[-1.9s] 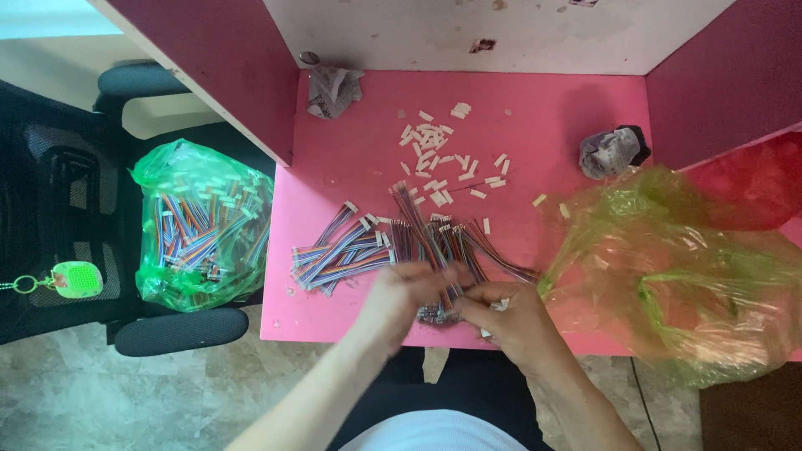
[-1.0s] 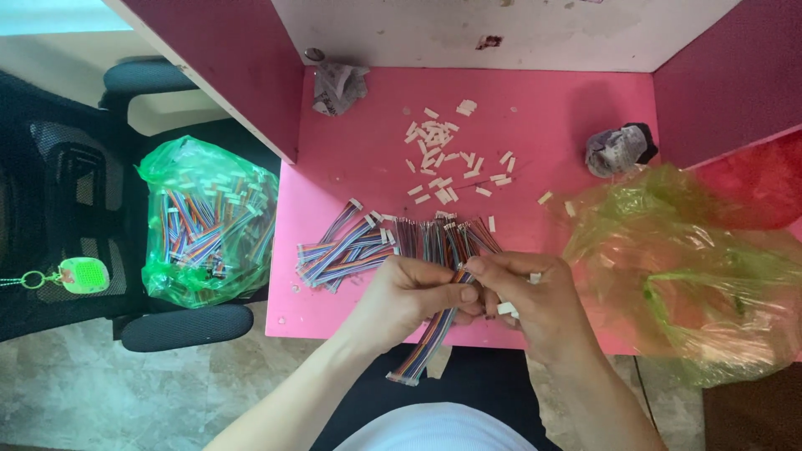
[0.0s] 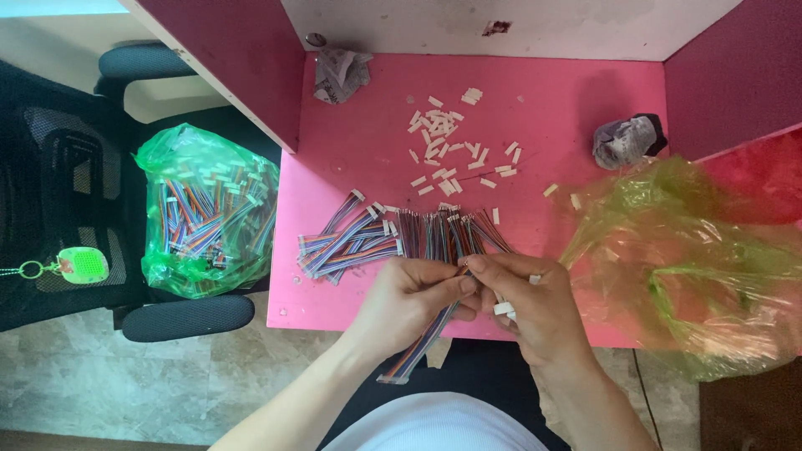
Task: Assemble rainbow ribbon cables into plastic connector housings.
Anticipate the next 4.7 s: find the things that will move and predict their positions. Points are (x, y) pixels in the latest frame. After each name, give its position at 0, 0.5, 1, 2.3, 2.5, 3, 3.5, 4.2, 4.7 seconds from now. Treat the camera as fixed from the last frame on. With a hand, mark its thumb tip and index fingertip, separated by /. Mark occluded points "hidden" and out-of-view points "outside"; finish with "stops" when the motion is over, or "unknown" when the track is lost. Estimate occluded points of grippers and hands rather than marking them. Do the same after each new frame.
rainbow ribbon cable: (426, 331) (417, 325) (419, 327) (388, 305) (388, 305) (390, 302) (384, 298) (390, 301) (428, 273)
handful of white connector housings: (506, 308) (508, 312) (498, 286) (519, 300) (519, 302) (522, 303) (512, 278) (511, 282) (507, 283)
left hand: (468, 279)/(479, 290) (464, 282)/(471, 290) (460, 298)/(471, 301) (442, 291)/(446, 299) (442, 293)/(446, 300) (448, 291)/(447, 298) (444, 288)/(441, 296) (442, 287)/(438, 302) (458, 279)/(446, 298)
right hand: (478, 262)/(469, 267) (484, 267)/(465, 272) (491, 256)/(475, 253) (484, 275)/(467, 270) (484, 276)/(465, 270) (482, 280)/(470, 274) (466, 285)/(462, 278) (469, 286)/(464, 276) (470, 271)/(463, 266)

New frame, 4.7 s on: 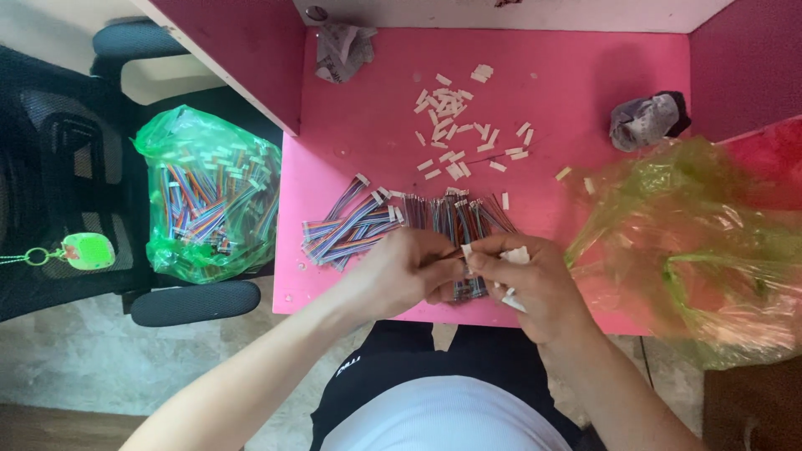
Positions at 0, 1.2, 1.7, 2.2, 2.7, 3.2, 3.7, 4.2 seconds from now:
rainbow ribbon cable: hidden hidden (464, 225) (446, 243) (435, 318) (431, 296) (450, 283) (431, 276)
handful of white connector housings: (515, 271) (498, 300) (520, 317) (525, 298) (534, 291) (523, 281) (502, 230) (510, 242)
left hand: (464, 268)/(451, 286) (465, 270)/(461, 245) (476, 286)/(494, 268) (426, 174)/(448, 169) (485, 266)/(489, 276) (471, 251)/(481, 257) (478, 239)/(491, 243) (470, 227)/(483, 237)
right hand: (476, 258)/(469, 253) (473, 261)/(474, 289) (493, 282)/(487, 291) (476, 301)/(496, 323) (496, 245)/(482, 249) (512, 225)/(480, 238) (502, 209)/(490, 210) (497, 228)/(483, 224)

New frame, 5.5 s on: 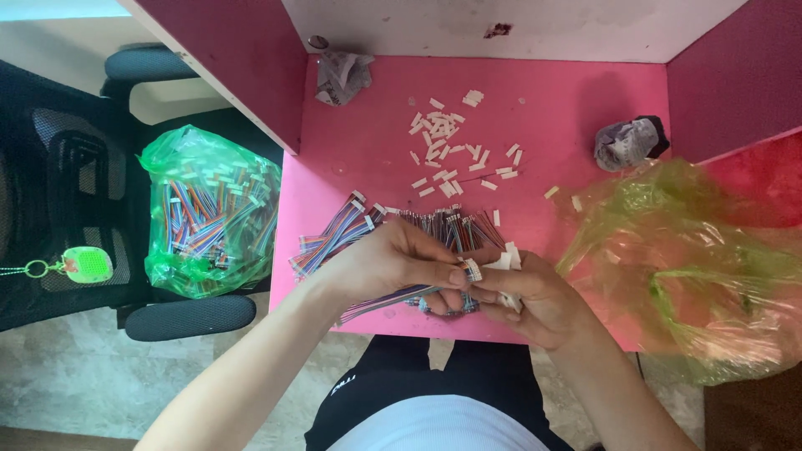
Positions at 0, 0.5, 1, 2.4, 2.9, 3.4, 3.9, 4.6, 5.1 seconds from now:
rainbow ribbon cable: (399, 296) (390, 295) (390, 294) (393, 304) (428, 273) (427, 270) (344, 238) hidden hidden
rainbow ribbon cable: hidden hidden hidden hidden hidden hidden hidden (433, 241) (429, 265)
handful of white connector housings: (509, 273) (509, 297) (517, 300) (502, 277) (495, 275) (491, 285) (514, 284) (494, 293) (477, 301)
white connector housing: hidden (468, 276) (471, 277) (459, 270) (454, 272) (457, 269) (361, 207) hidden hidden
left hand: (459, 274)/(465, 283) (451, 286)/(450, 294) (452, 288)/(450, 297) (453, 283)/(449, 296) (441, 285)/(433, 301) (438, 280)/(424, 293) (380, 222)/(377, 220) (421, 277)/(409, 288) (424, 272)/(436, 246)
right hand: (481, 272)/(462, 260) (486, 276)/(467, 267) (487, 274)/(471, 266) (465, 276)/(463, 269) (458, 283)/(454, 273) (464, 275)/(461, 266) (499, 247)/(489, 261) (456, 263)/(464, 258) (469, 274)/(442, 271)

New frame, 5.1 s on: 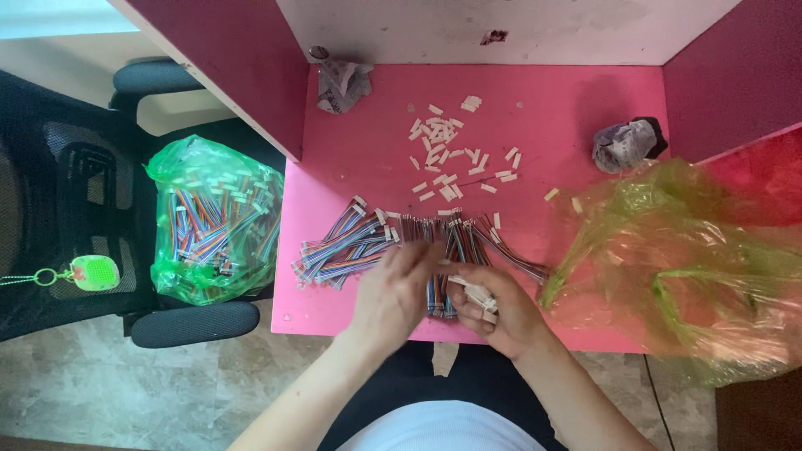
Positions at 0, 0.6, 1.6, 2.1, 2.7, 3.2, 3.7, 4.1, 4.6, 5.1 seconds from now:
rainbow ribbon cable: (429, 263) (427, 228) (424, 338) (427, 343) (426, 346) (412, 335) (410, 333) (394, 316) stops
handful of white connector housings: (477, 298) (486, 304) (512, 310) (510, 309) (510, 309) (509, 313) (502, 290) (520, 306) (524, 311) (522, 304)
left hand: (424, 270)/(436, 244) (442, 260)/(456, 264) (468, 297)/(472, 300) (466, 291)/(479, 298) (467, 293)/(478, 303) (450, 299)/(462, 302) (458, 314)/(460, 327) (444, 299)/(449, 310) stops
right hand: (469, 272)/(443, 269) (451, 290)/(446, 294) (478, 265)/(471, 284) (481, 267)/(468, 276) (476, 269)/(467, 277) (481, 279)/(461, 269) (473, 290)/(457, 271) (485, 293)/(470, 287) stops

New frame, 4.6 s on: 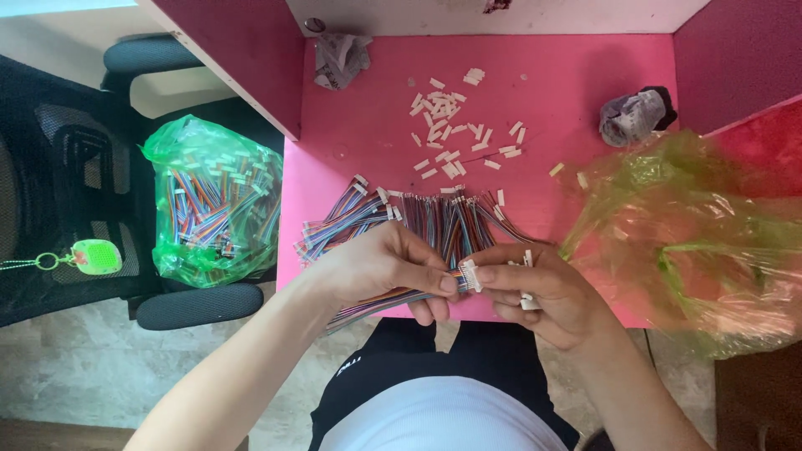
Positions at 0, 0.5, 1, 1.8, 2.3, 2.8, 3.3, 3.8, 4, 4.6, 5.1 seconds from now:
rainbow ribbon cable: (391, 298) (388, 297) (389, 296) (388, 298) (385, 293) (390, 295) (393, 295) (391, 298) (390, 298) (398, 286) (430, 271)
handful of white connector housings: (528, 293) (525, 287) (529, 293) (526, 294) (530, 295) (531, 297) (529, 298) (525, 282) (522, 282) (505, 285) (506, 285)
right hand: (489, 275)/(471, 268) (484, 276)/(472, 266) (489, 278)/(477, 269) (487, 275)/(472, 268) (488, 273)/(470, 264) (492, 273)/(478, 264) (491, 274)/(478, 266) (483, 280)/(474, 267) (480, 281)/(472, 270) (468, 286)/(462, 279) (474, 276)/(468, 267)

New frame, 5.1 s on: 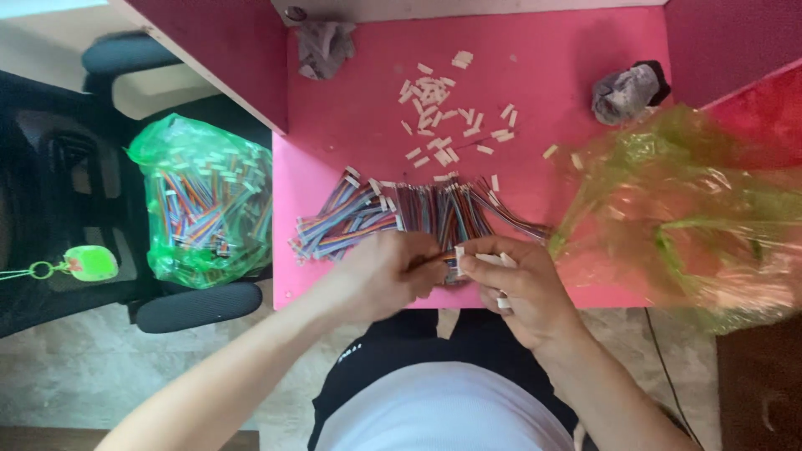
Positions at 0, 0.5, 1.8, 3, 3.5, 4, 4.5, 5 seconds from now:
rainbow ribbon cable: (424, 263) (345, 224) hidden hidden hidden hidden hidden hidden
rainbow ribbon cable: hidden hidden (474, 219) (436, 302) (432, 299) (427, 303) (427, 314) (424, 300)
handful of white connector housings: (501, 273) (534, 256) (507, 285) (538, 253) (524, 286) (519, 291) (519, 274) (525, 293)
left hand: (445, 273)/(429, 285) (376, 212)/(372, 198) (473, 259)/(482, 259) (484, 255)/(487, 263) (472, 252)/(487, 258) (471, 258)/(485, 260) (472, 282)/(486, 286) (467, 267)/(481, 273)
right hand: (468, 265)/(463, 257) (533, 219)/(515, 237) (468, 287)/(473, 302) (492, 237)/(485, 239) (506, 229)/(492, 239) (502, 237)/(486, 251) (518, 245)/(491, 243) (492, 255)/(474, 245)

